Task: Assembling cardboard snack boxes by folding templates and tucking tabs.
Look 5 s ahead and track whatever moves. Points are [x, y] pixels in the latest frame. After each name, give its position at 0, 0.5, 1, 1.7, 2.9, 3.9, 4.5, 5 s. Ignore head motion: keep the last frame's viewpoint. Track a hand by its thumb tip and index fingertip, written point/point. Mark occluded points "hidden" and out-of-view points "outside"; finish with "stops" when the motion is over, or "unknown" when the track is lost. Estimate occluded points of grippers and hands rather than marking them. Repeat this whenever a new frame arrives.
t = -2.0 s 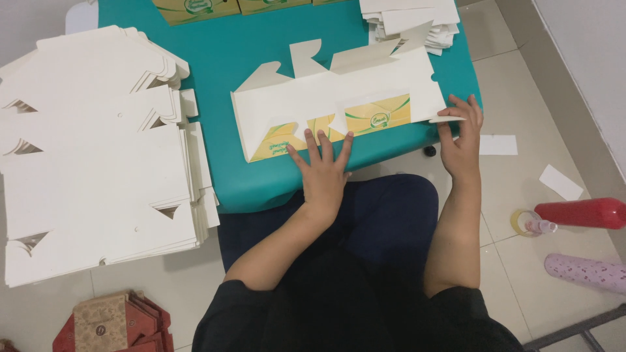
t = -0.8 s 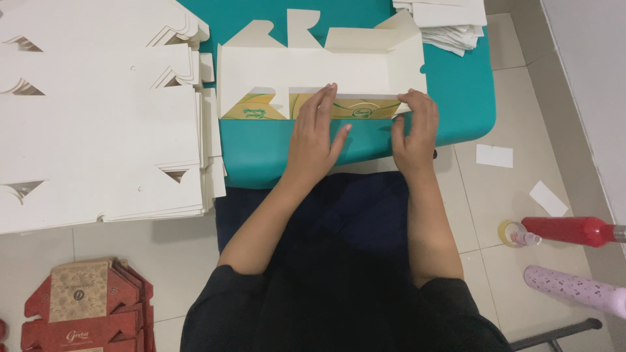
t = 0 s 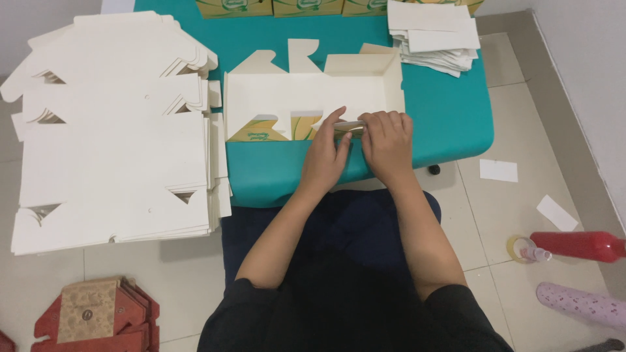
yellow and white cardboard snack box: [315, 95] [319, 100] [327, 87] [331, 86] [345, 88] [350, 87] stops
left hand: [348, 135]/[343, 108] [299, 138]/[300, 126] [351, 125]/[362, 111] [358, 128]/[361, 126] [313, 152]/[318, 144] [331, 144]/[323, 141] [332, 146]/[324, 141] [319, 133]/[316, 125]
right hand: [362, 123]/[360, 116] [364, 125]/[365, 120] [371, 128]/[361, 114] [416, 126]/[436, 98] [347, 145]/[345, 135] [353, 131]/[346, 111] [349, 138]/[332, 122] [344, 136]/[336, 123]

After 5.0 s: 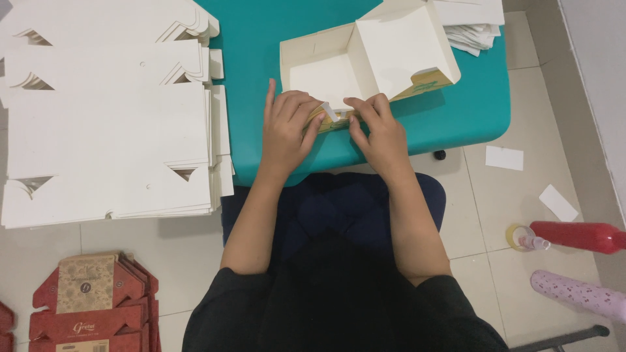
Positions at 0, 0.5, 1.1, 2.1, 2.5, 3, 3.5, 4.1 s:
yellow and white cardboard snack box: [362, 64] [361, 63] [361, 61] [363, 71] [369, 62] [368, 70] [374, 61] [348, 72]
left hand: [325, 113]/[323, 103] [326, 112]/[325, 106] [335, 116]/[332, 112] [325, 134]/[336, 123] [369, 147]/[390, 135] [312, 120]/[295, 91] [297, 74]/[300, 56] [307, 45]/[305, 17]
right hand: [353, 116]/[344, 102] [353, 119]/[344, 103] [352, 119]/[343, 102] outside [431, 217]/[430, 224] [490, 134]/[484, 107] [457, 15]/[416, 16] [403, 41]/[389, 21]

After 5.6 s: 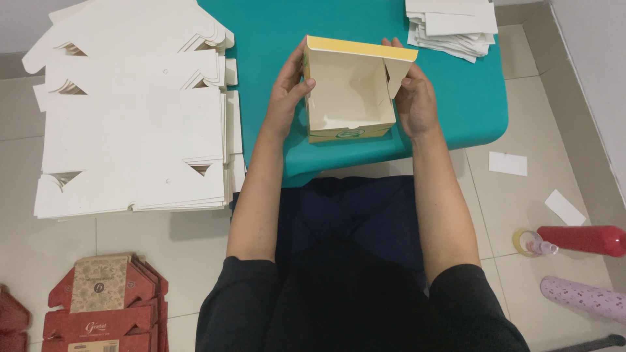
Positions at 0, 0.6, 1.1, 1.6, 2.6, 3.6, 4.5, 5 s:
left hand: [313, 86]/[307, 43] [313, 82]/[304, 41] [304, 94]/[307, 43] [307, 92]/[304, 57] [312, 133]/[309, 116] [325, 146]/[317, 122] [335, 158]/[290, 116] [348, 156]/[324, 105]
right hand: [401, 87]/[390, 43] [401, 86]/[389, 42] [401, 93]/[390, 48] [386, 114]/[380, 67] [387, 128]/[392, 101] [396, 134]/[389, 123] [378, 148]/[401, 116] [357, 137]/[378, 105]

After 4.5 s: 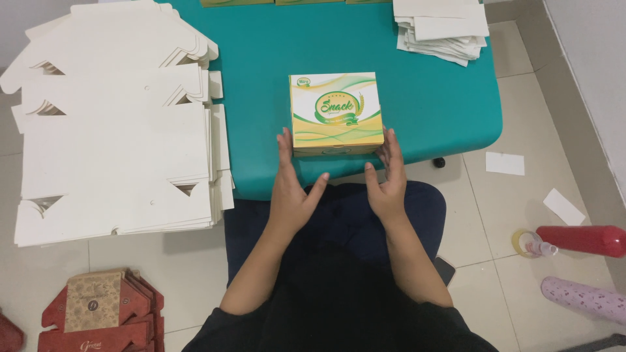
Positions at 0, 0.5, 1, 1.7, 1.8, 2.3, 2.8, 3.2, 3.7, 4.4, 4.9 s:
yellow and white cardboard snack box: [335, 112] [336, 112] [336, 119] outside outside outside outside outside stops
left hand: [327, 174]/[278, 134] [341, 171]/[313, 122] [336, 180]/[290, 137] [86, 60]/outside [53, 8]/outside outside outside [88, 25]/outside [84, 219]/[43, 205] [98, 237]/[43, 204] [91, 237]/[47, 200]
right hand: [370, 162]/[392, 131] [349, 152]/[369, 119] [353, 165]/[378, 134] [174, 67]/[155, 3] [154, 40]/outside [173, 2]/outside [181, 13]/outside [302, 123]/[327, 83] [205, 217]/[190, 191] [200, 218]/[180, 192] [196, 223]/[183, 203]

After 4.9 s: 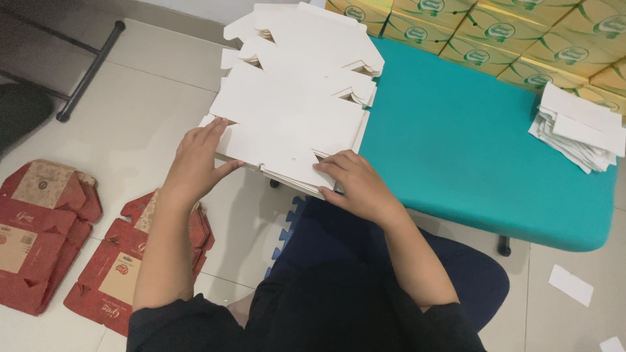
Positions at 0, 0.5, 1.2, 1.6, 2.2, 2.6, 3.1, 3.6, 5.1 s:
flat cardboard snack box template: [293, 96] [300, 92] [305, 77] [406, 168] [466, 168] [475, 163] [484, 155] [479, 153] [465, 164]
left hand: [240, 164]/[225, 123] [236, 147]/[226, 110] [304, 189]/[303, 156] [290, 202]/[289, 166] [418, 214]/[427, 177] [442, 251]/[470, 235] [443, 244]/[474, 212] [442, 241]/[452, 203] [445, 236]/[451, 196]
right hand: [323, 190]/[318, 170] [321, 170]/[319, 156] [379, 133]/[370, 134] [566, 218]/[549, 221] [573, 249]/[551, 248] [567, 240]/[549, 239] [481, 216]/[508, 195] [455, 222]/[482, 198] [500, 219]/[497, 212]

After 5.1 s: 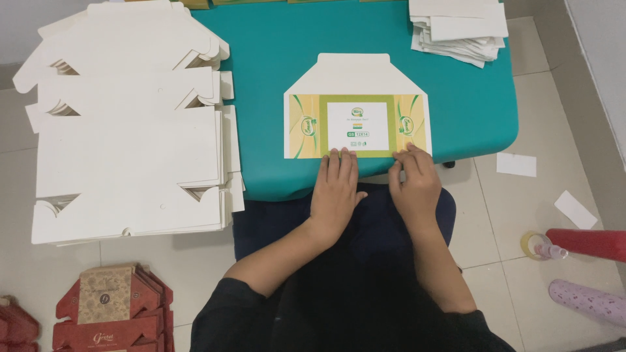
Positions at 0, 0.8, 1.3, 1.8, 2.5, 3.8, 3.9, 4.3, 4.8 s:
flat cardboard snack box template: [356, 112] [357, 113] [358, 111] [369, 122] [381, 128] [355, 99] [357, 103] [348, 105] [365, 98]
left hand: [365, 194]/[351, 154] [363, 193]/[359, 153] [365, 190]/[350, 156] [321, 160]/[290, 134] [320, 165]/[304, 141] [358, 194]/[350, 159] [356, 196]/[349, 160] [359, 199]/[345, 163] [348, 206]/[332, 165]
right hand: [401, 160]/[395, 155] [423, 159]/[419, 154] [396, 160]/[392, 151] [413, 159]/[434, 142] [435, 172]/[461, 150] [361, 166]/[356, 158] [362, 165]/[357, 157] [401, 158]/[394, 152] [442, 149]/[434, 140]

